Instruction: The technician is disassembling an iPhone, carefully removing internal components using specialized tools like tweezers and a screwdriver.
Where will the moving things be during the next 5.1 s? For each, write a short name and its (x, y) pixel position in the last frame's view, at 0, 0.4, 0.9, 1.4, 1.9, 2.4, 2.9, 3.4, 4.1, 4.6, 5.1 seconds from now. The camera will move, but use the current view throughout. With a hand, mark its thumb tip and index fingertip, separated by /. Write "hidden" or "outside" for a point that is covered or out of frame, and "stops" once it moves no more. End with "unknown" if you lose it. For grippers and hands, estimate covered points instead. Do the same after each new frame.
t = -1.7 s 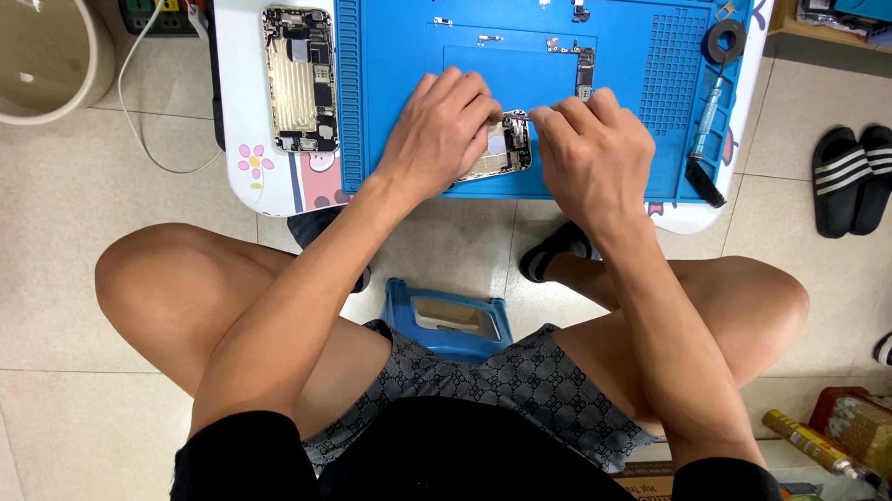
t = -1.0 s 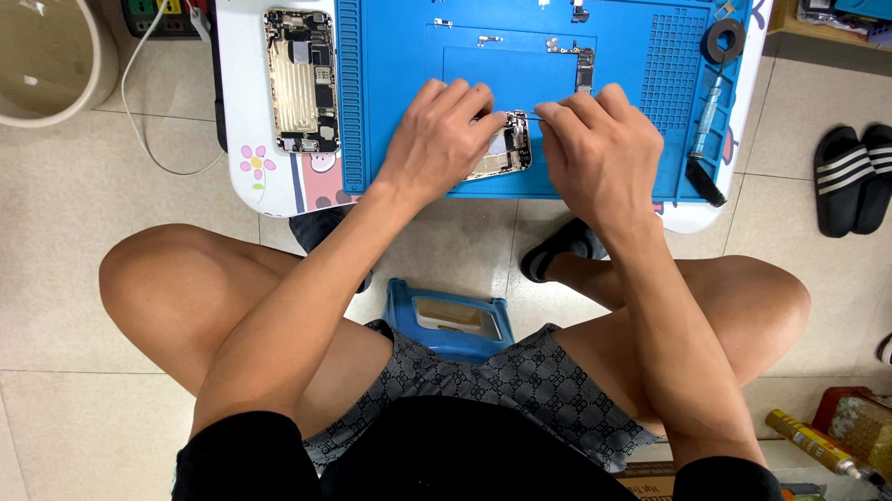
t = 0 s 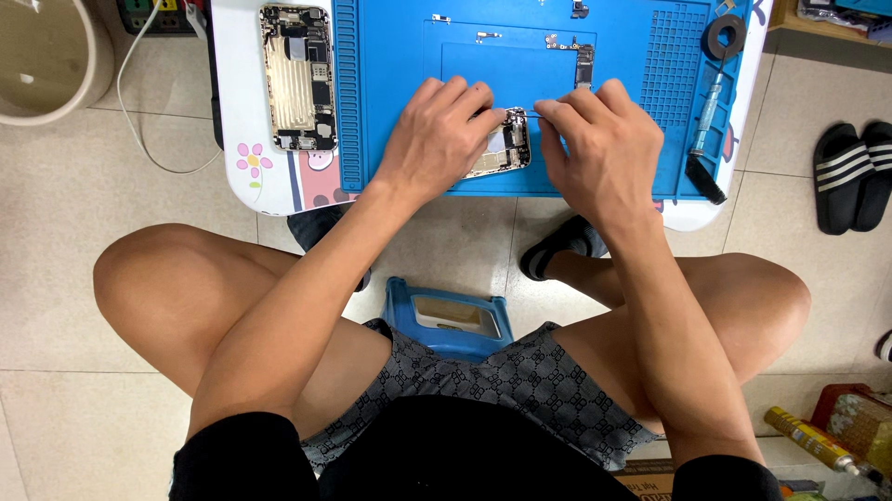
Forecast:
gold iPhone rear housing: (485, 145) (484, 145) (485, 144) (484, 145) (483, 128) (518, 110) (533, 136) (540, 132) (548, 131) (542, 118) (538, 106)
curved metal tweezers: (559, 116) (559, 120) (562, 119) (681, 103) (669, 115) (669, 115) (669, 115) (669, 115) (669, 115) hidden hidden
light blue precision screwdriver: (709, 104) (709, 104) (709, 104) (709, 104) (724, 104) (745, 85) (658, 133) (597, 124) (587, 123) (581, 116) (567, 106)
left hand: (489, 113)/(494, 117) (492, 110)/(491, 119) (484, 116)/(490, 119) (492, 115)/(482, 114) (481, 96)/(473, 98) (488, 99)/(496, 72) (503, 125)/(506, 94) (512, 121)/(508, 86) (523, 120)/(517, 86) (515, 113)/(510, 76) (508, 100)/(500, 66)
right hand: (545, 105)/(539, 107) (551, 113)/(545, 111) (552, 109)/(545, 112) (649, 100)/(658, 90) (699, 94)/(712, 99) (741, 92)/(755, 94) (671, 131)/(666, 127) (617, 119)/(612, 124) (607, 120)/(603, 123) (599, 112)/(613, 96) (595, 102)/(590, 99)

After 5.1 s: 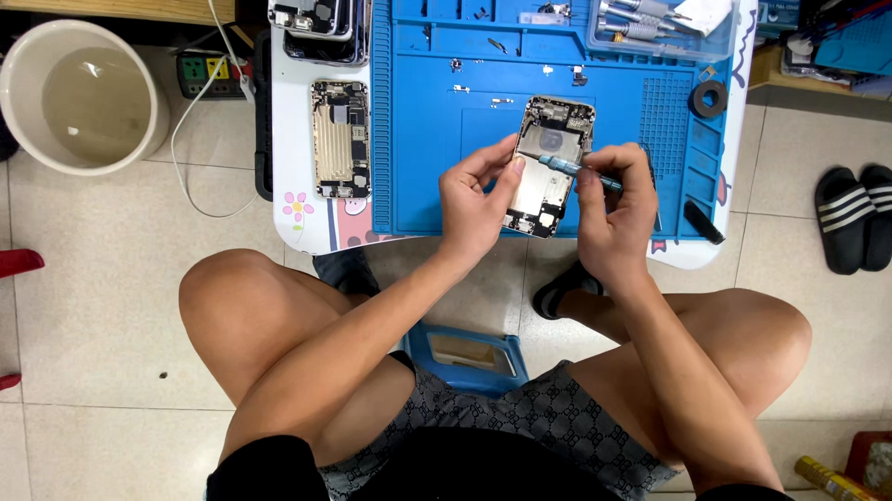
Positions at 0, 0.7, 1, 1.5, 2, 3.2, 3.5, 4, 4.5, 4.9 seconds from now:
gold iPhone rear housing: (548, 166) (548, 174) (549, 173) (550, 173) (538, 171) (490, 176) (475, 168) (477, 164) (495, 176) (491, 174)
light blue precision screwdriver: (573, 170) (581, 168) (588, 167) (587, 169) (588, 163) (603, 180) (606, 180) (695, 151) (760, 146) (708, 153)
left hand: (522, 161)/(515, 133) (524, 168)/(518, 141) (522, 169)/(514, 141) (521, 166)/(515, 140) (513, 164)/(506, 137) (478, 167)/(479, 141) (553, 192)/(548, 164) (554, 198)/(546, 161) (481, 156)/(476, 131) (481, 161)/(467, 146)
right hand: (597, 163)/(593, 161) (586, 162)/(606, 148) (588, 164)/(607, 146) (584, 167)/(599, 156) (583, 164)/(603, 153) (597, 165)/(601, 166) (597, 167)/(600, 169) (674, 140)/(672, 147) (747, 139)/(756, 120) (705, 157)/(715, 143)

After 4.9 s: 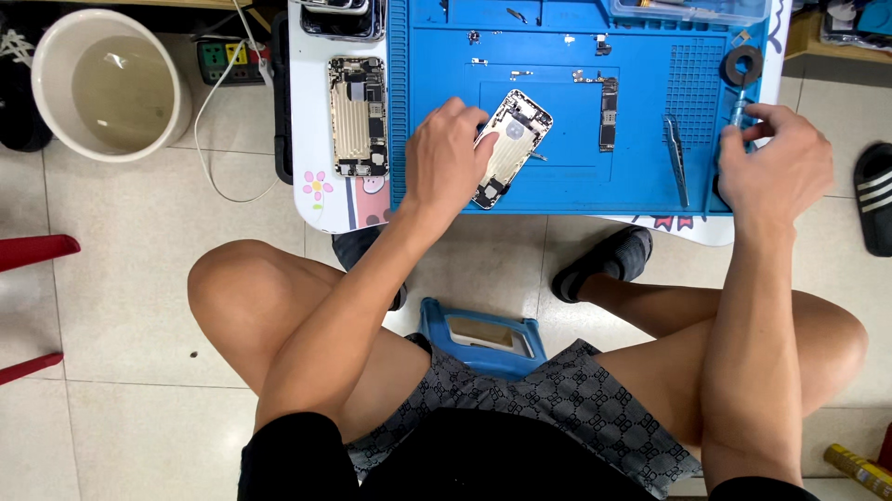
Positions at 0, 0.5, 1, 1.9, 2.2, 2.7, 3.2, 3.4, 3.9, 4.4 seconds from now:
curved metal tweezers: (676, 160) (679, 151) (676, 148) (582, 131) (578, 133) stops
light blue precision screwdriver: (737, 116) (711, 115) stops
left hand: (497, 136)/(483, 120) (491, 119)/(488, 113) (493, 121)/(489, 105) (482, 126)/(494, 118) (492, 129)/(505, 124) (500, 127)/(510, 127) (514, 131)/(511, 130) (512, 131)/(512, 130) (513, 128)/(512, 129) (521, 123)/(514, 123)
right hand: (734, 126)/(746, 111) (677, 148)/(692, 145) (674, 154)/(684, 156) (580, 131)/(571, 119) (570, 130)/(562, 121) (570, 128)/(562, 125) stops

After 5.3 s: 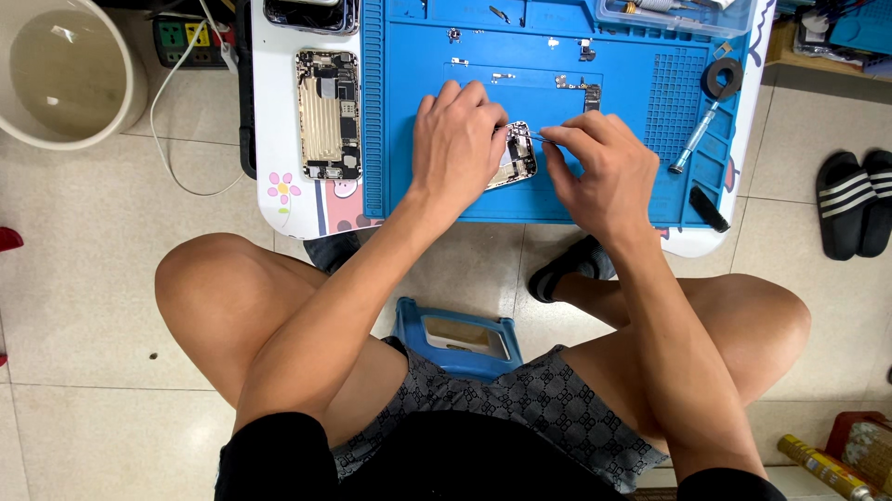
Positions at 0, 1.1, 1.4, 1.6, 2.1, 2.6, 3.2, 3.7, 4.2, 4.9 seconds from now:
left hand: (507, 125)/(501, 123) (508, 124)/(504, 122) (509, 123)/(504, 122) (509, 123)/(505, 123) (512, 126)/(508, 122) (506, 121)/(502, 126) (500, 125)/(499, 126) (479, 127)/(485, 135) (508, 128)/(502, 126) (511, 121)/(504, 122)

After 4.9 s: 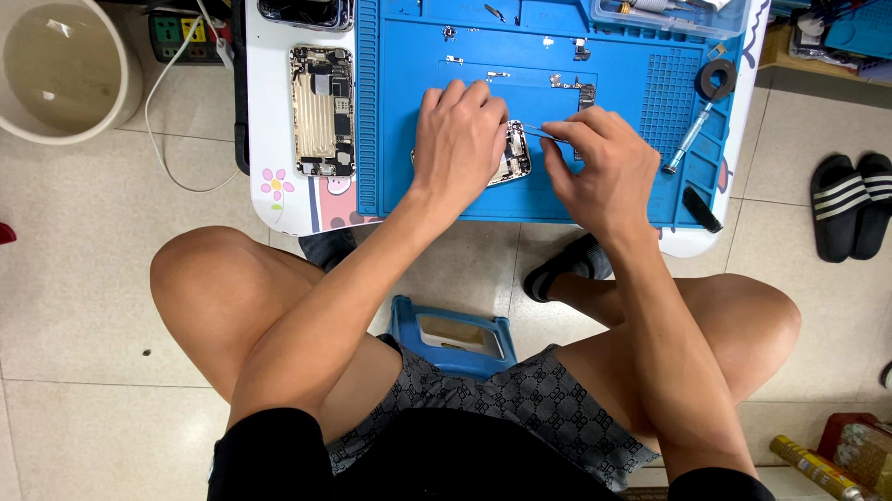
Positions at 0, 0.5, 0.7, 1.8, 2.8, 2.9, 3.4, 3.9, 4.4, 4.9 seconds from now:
gold iPhone rear housing: (496, 156) (497, 156) (497, 155) (481, 158) (494, 143) (507, 145) (538, 132) (504, 117) (491, 127) (505, 121)
curved metal tweezers: (556, 136) (558, 139) (558, 137) (569, 127) (654, 155) (654, 158) (653, 167) stops
left hand: (506, 119)/(498, 120) (507, 122)/(498, 122) (503, 124)/(500, 126) (469, 128)/(461, 139) (459, 125)/(458, 131) (468, 127)/(470, 139) (503, 139)/(504, 139) (438, 114)/(434, 62) (449, 122)/(460, 97) (453, 118)/(470, 86)
right hand: (546, 133)/(543, 128) (548, 128)/(541, 129) (548, 130)/(543, 128) (564, 122)/(564, 118) (646, 152)/(659, 142) (643, 153)/(660, 146) (545, 162)/(548, 133) (536, 110)/(521, 97) (531, 117)/(525, 122) (552, 143)/(542, 142)

